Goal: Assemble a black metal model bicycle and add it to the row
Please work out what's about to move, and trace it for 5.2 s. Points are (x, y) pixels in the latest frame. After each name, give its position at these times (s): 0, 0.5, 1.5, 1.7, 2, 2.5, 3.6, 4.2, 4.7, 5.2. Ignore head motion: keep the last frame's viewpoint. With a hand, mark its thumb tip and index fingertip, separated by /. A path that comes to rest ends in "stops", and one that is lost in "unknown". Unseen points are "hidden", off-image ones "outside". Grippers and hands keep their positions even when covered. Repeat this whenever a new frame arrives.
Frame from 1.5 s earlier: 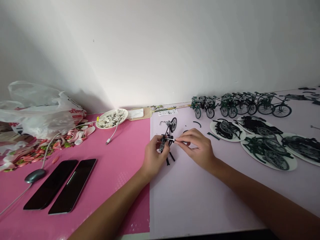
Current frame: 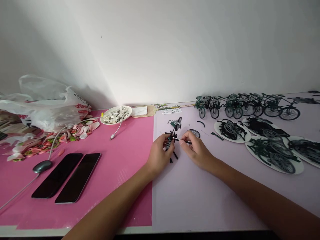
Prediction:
black model bicycle: (173, 135) (173, 134) (176, 132) (176, 132) (179, 129) (177, 134) (147, 119) (151, 119) (154, 120) (158, 122)
left hand: (174, 141)/(175, 139) (174, 142)/(174, 138) (175, 138)/(171, 135) (175, 138)/(172, 136) (173, 137)/(167, 132) (182, 144)/(181, 139) (154, 123)/(151, 122) (157, 125)/(155, 124) (159, 128)/(158, 125) (161, 130)/(161, 125)
right hand: (180, 140)/(183, 144) (181, 141)/(183, 144) (180, 136)/(177, 136) (180, 136)/(177, 136) (183, 132)/(182, 132) (178, 140)/(180, 138) (179, 143)/(176, 137) (171, 148)/(167, 138) (172, 147)/(169, 144) (174, 146)/(169, 144)

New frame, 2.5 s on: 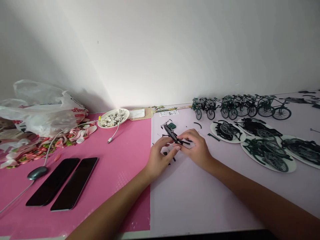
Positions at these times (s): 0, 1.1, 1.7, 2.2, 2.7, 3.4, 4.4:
black model bicycle: (174, 136) (144, 122) (149, 122) (151, 123) (155, 124) (162, 129) (170, 134)
left hand: (179, 146)/(178, 141) (151, 126)/(148, 125) (154, 128)/(152, 127) (156, 131)/(155, 128) (158, 133)/(158, 128) (165, 137)/(165, 132) (174, 145)/(175, 142)
right hand: (175, 143)/(177, 140) (177, 145)/(173, 139) (168, 150)/(164, 141) (170, 149)/(167, 146) (171, 148)/(167, 146) (178, 139)/(175, 138) (176, 141)/(174, 142)

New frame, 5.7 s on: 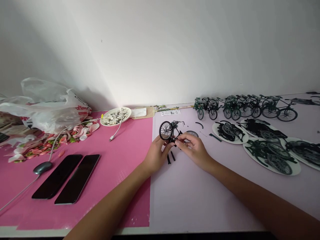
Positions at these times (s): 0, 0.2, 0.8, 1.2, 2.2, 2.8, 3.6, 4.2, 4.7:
black model bicycle: (170, 133) (167, 132) (158, 126) (157, 127) (152, 126) (153, 127) (154, 127) (156, 128) (158, 130)
spoked model wheel: (191, 137) (191, 137) (191, 137) (191, 137) (191, 137) (193, 134) (198, 127) (193, 136) (192, 137)
left hand: (174, 142)/(175, 140) (170, 139)/(171, 135) (163, 132)/(160, 130) (162, 133)/(160, 132) (157, 129)/(155, 128) (159, 131)/(156, 128) (161, 131)/(157, 128) (162, 133)/(158, 130) (161, 131)/(159, 135)
right hand: (176, 142)/(177, 142) (181, 138)/(179, 138) (180, 141)/(178, 140) (181, 139)/(179, 140) (201, 123)/(197, 122) (189, 134)/(189, 129) (200, 122)/(196, 121) (193, 131)/(190, 131) (190, 131)/(188, 133)

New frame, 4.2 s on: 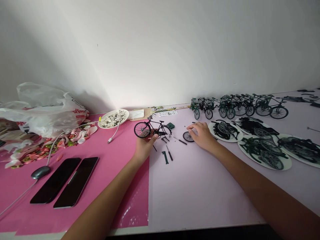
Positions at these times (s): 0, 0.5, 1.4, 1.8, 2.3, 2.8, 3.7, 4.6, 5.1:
black model bicycle: (153, 129) (155, 131) (155, 131) (156, 130) (150, 128) (145, 128) (145, 130) (147, 127) (147, 128)
small black-handled screwdriver: (182, 141) (182, 141) (182, 141) (181, 141) (179, 139) (174, 139) (167, 139) (170, 135) (172, 136)
small black U-shaped kickstand: (165, 139) (165, 139) (165, 139) (165, 139) (165, 139) (165, 139) (169, 140) stops
left hand: (159, 134)/(156, 131) (158, 132)/(157, 136) (156, 132)/(155, 134) (156, 134)/(156, 132) (149, 131)/(149, 129) (145, 131)/(145, 129) (143, 133)/(145, 130) (147, 130)/(148, 129) (147, 131)/(148, 130)
right hand: (190, 130)/(187, 131) (187, 131)/(185, 133) (179, 141)/(181, 140) (180, 136)/(180, 138) (178, 140)/(178, 140) (171, 143)/(166, 137) (171, 141)/(164, 139) (175, 135)/(169, 134) (171, 137)/(169, 139)

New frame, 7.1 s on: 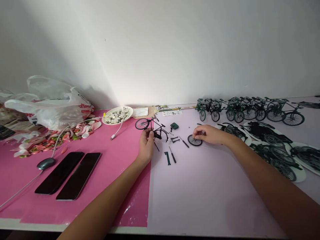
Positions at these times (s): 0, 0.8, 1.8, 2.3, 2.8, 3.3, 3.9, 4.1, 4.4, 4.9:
black model bicycle: (153, 127) (153, 128) (153, 128) (153, 128) (153, 127) (154, 129) (161, 131) (162, 131) stops
spoked model wheel: (195, 140) (195, 140) (195, 140) (193, 139) (191, 137) (191, 132) (178, 139) stops
left hand: (152, 131)/(153, 129) (152, 131)/(153, 129) (153, 131)/(154, 129) (155, 131)/(154, 129) (157, 131)/(155, 129) (160, 132)/(159, 132) (167, 134)/(163, 132) (163, 133)/(165, 132) (161, 133)/(166, 132) (165, 138)/(166, 131)
right hand: (193, 137)/(194, 139) (193, 139)/(194, 139) (193, 139)/(191, 134) (189, 138)/(190, 136) (188, 137)/(190, 132) (190, 132)/(186, 129) (175, 139)/(170, 135) stops

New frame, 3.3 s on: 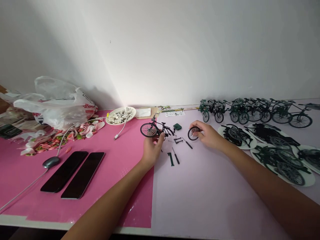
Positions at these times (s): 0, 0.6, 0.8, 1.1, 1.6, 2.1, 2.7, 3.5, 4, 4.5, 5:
black model bicycle: (158, 129) (164, 131) (166, 132) (167, 133) (168, 133) (167, 133) (167, 135) (168, 133) (169, 136) (163, 132) (160, 131)
spoked model wheel: (194, 133) (182, 140) (181, 141) (180, 140) (180, 140) (179, 139) (179, 140) (180, 138) (182, 137) (184, 136) (180, 148)
left hand: (164, 132)/(162, 133) (170, 135)/(167, 133) (167, 133)/(168, 132) (164, 134)/(169, 132) (168, 138)/(170, 132) (164, 132)/(171, 135) (166, 132)/(171, 137) (174, 138)/(171, 135) (177, 140)/(173, 138) (170, 135)/(166, 135) (169, 134)/(166, 135)
right hand: (193, 133)/(190, 129) (179, 139)/(174, 135) (178, 140)/(173, 137) (178, 141)/(173, 138) (179, 140)/(174, 137) (181, 139)/(173, 138) (181, 140)/(173, 139) (182, 139)/(174, 137) (181, 138)/(175, 134) (184, 136)/(179, 132) (179, 145)/(174, 142)

